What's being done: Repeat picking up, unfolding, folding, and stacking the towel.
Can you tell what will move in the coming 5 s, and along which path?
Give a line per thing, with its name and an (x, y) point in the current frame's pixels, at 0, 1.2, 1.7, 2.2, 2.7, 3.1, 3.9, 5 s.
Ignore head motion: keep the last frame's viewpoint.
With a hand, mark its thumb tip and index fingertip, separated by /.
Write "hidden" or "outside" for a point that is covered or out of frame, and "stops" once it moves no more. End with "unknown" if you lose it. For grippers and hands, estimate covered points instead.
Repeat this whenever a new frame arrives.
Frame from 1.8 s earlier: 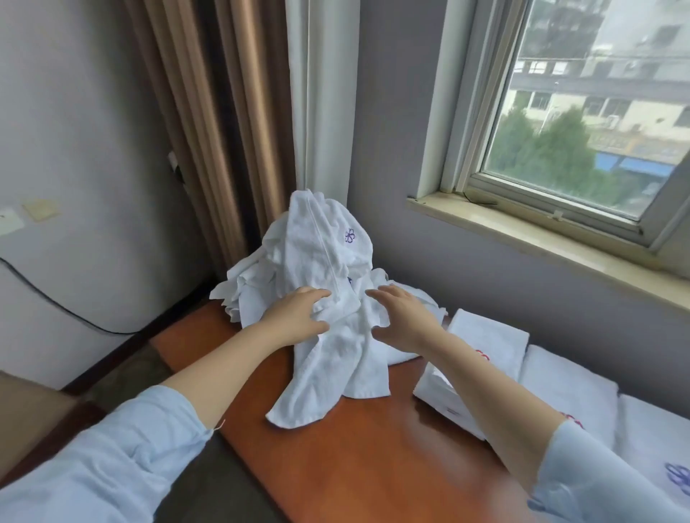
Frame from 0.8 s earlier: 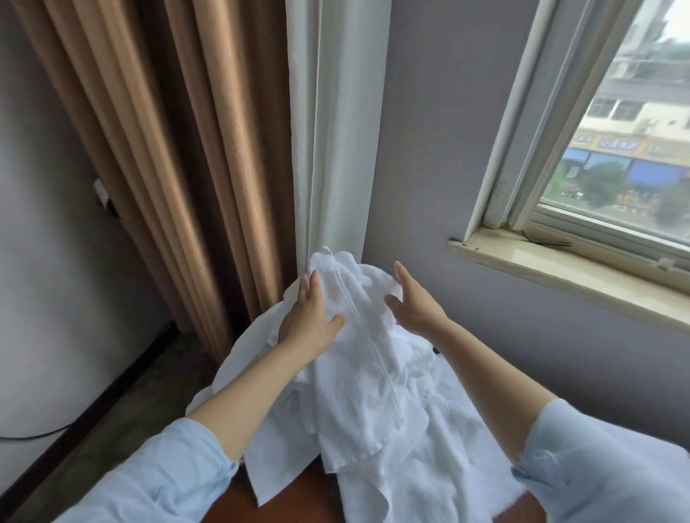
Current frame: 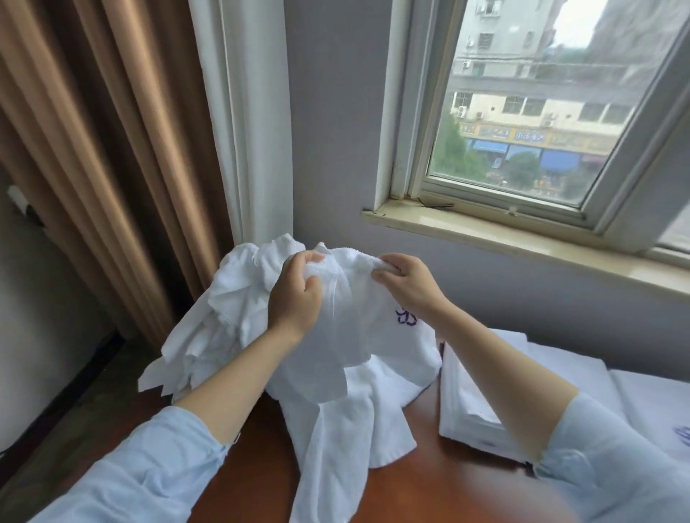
white towel with purple flower emblem: (345, 318) outside outside outside outside outside outside outside
left hand: (307, 279)/(321, 259) outside outside outside outside outside outside outside
right hand: (376, 275)/(380, 281) outside outside outside outside outside outside outside

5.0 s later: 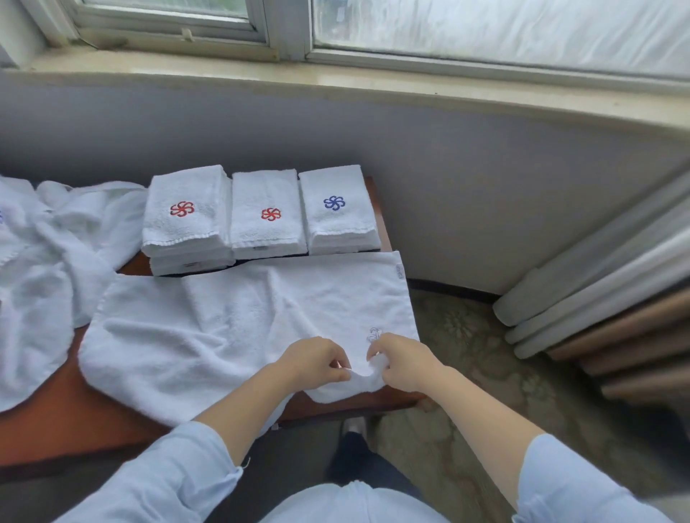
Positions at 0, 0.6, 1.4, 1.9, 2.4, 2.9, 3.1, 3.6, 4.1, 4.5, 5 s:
white towel with purple flower emblem: (253, 329) (254, 352) (279, 340) (263, 334) (252, 341) (262, 335) (252, 337) (238, 343) (241, 357) stops
left hand: (352, 373)/(348, 371) (331, 400)/(337, 386) (158, 382)/(161, 364) (88, 376)/(82, 349) (90, 325)/(90, 344) (89, 336)/(95, 339) (72, 313)/(71, 332) (19, 383)/(20, 374) (159, 325)/(171, 308) (246, 305)/(255, 288) (310, 279)/(311, 261)
right hand: (390, 366)/(368, 358) (379, 409)/(372, 390) (215, 366)/(201, 339) (159, 363)/(158, 336) (73, 366)/(120, 340) (105, 293)/(106, 297) (99, 273)/(97, 279) (109, 337)/(98, 334) (205, 320)/(207, 307) (295, 313)/(295, 295) (372, 279)/(367, 258)

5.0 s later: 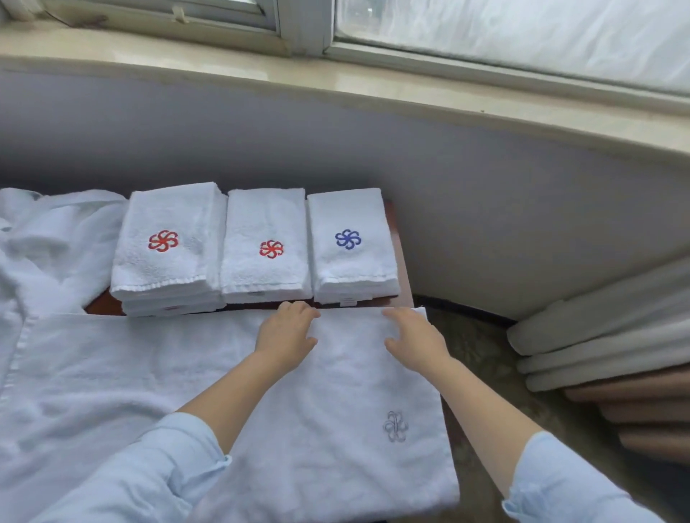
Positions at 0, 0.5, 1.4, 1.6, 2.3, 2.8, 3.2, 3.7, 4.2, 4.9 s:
white towel with purple flower emblem: (232, 404) (235, 415) (251, 408) (252, 421) (238, 430) (248, 415) (259, 425) (259, 425) (248, 419) (221, 415)
left hand: (316, 333)/(317, 308) (313, 337)/(313, 326) (320, 312)/(313, 308) (326, 342)/(314, 333) (328, 413)/(342, 393) (340, 414)/(364, 375) (282, 385)/(301, 360) (91, 408)/(103, 378) (73, 396)/(64, 384) (30, 350)/(33, 350)
right hand: (389, 336)/(384, 307) (400, 325)/(390, 322) (414, 299)/(404, 298) (414, 320)/(407, 320) (411, 390)/(399, 379) (408, 401)/(396, 387) (344, 380)/(331, 356) (166, 374)/(159, 341) (100, 353)/(112, 325) (92, 329)/(100, 326)

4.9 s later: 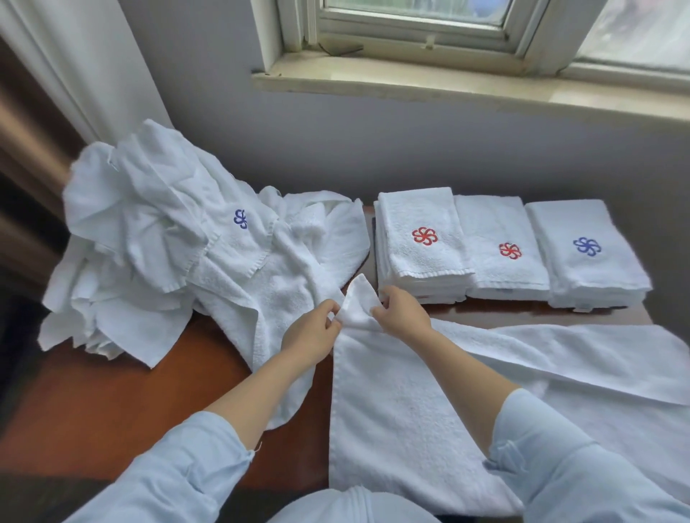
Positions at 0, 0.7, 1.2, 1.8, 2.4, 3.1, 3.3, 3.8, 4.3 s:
white towel with purple flower emblem: (507, 399) (500, 393) (496, 396) (497, 398) (511, 398) (511, 398) (511, 398) (517, 418) (530, 425)
left hand: (338, 320)/(340, 320) (312, 302)/(320, 296) (321, 315)/(318, 292) (373, 376)/(381, 352) (406, 416)/(385, 358) (425, 495)/(383, 433) (382, 501)/(368, 455) (366, 503)/(366, 495) (364, 438)/(359, 444)
right hand: (377, 308)/(379, 306) (366, 353)/(358, 348) (401, 355)/(392, 338) (456, 375)/(443, 359) (500, 420)/(473, 368) (504, 500)/(470, 444) (514, 490)/(486, 469) (525, 513)/(517, 513) (523, 434)/(515, 432)

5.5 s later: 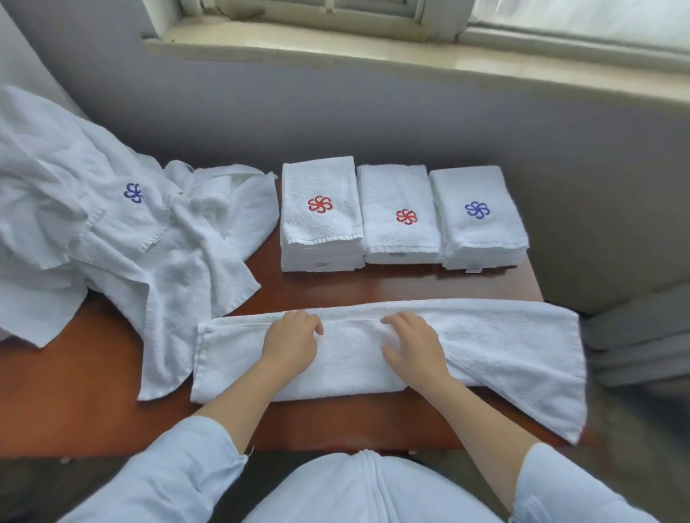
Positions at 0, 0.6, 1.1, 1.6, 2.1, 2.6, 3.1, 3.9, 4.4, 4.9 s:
white towel with purple flower emblem: (394, 350) (381, 361) (396, 353) (410, 354) (410, 348) (402, 349) (402, 349) (402, 349) (406, 349) (430, 349)
left hand: (307, 329)/(321, 328) (435, 386)/(452, 377) (464, 378)/(490, 368) (496, 369)/(489, 369) (501, 316)/(498, 307) (475, 353)/(480, 327) (340, 367)/(336, 331) (216, 344)/(206, 310) (223, 334)/(211, 326) (317, 302)/(316, 299)
right hand: (388, 345)/(383, 323) (516, 430)/(521, 400) (559, 447)/(546, 418) (577, 407)/(573, 411) (594, 325)/(583, 300) (546, 347)/(528, 328) (407, 357)/(394, 326) (274, 377)/(270, 331) (279, 381)/(272, 333) (314, 325)/(301, 318)

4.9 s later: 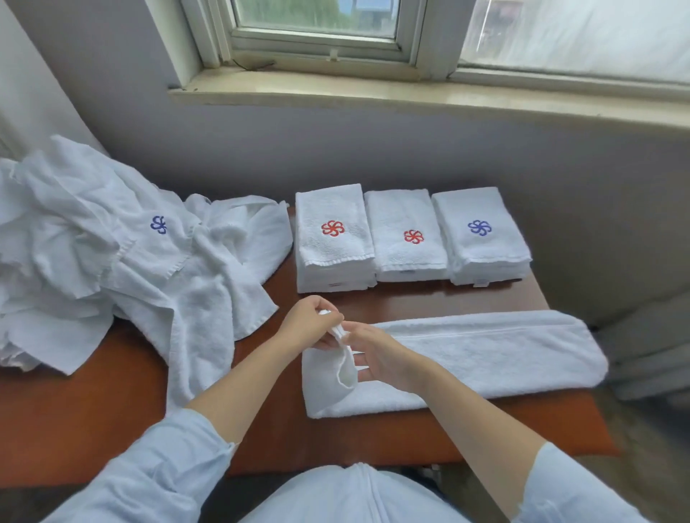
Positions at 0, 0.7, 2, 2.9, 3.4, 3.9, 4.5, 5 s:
white towel with purple flower emblem: (447, 359) (480, 355) (466, 359) (466, 359) (420, 371) (444, 374) (415, 369) (334, 376)
left hand: (337, 318)/(336, 316) (426, 314)/(429, 306) (393, 405)/(386, 335) (426, 361)/(425, 331) (513, 344)/(512, 319) (537, 342)/(528, 334) (499, 320)/(510, 312) (360, 319)/(366, 314)
right hand: (338, 339)/(324, 334) (463, 353)/(453, 334) (429, 385)/(418, 332) (471, 378)/(473, 342) (538, 369)/(531, 343) (537, 360)/(545, 340) (522, 360)/(536, 358) (382, 365)/(392, 362)

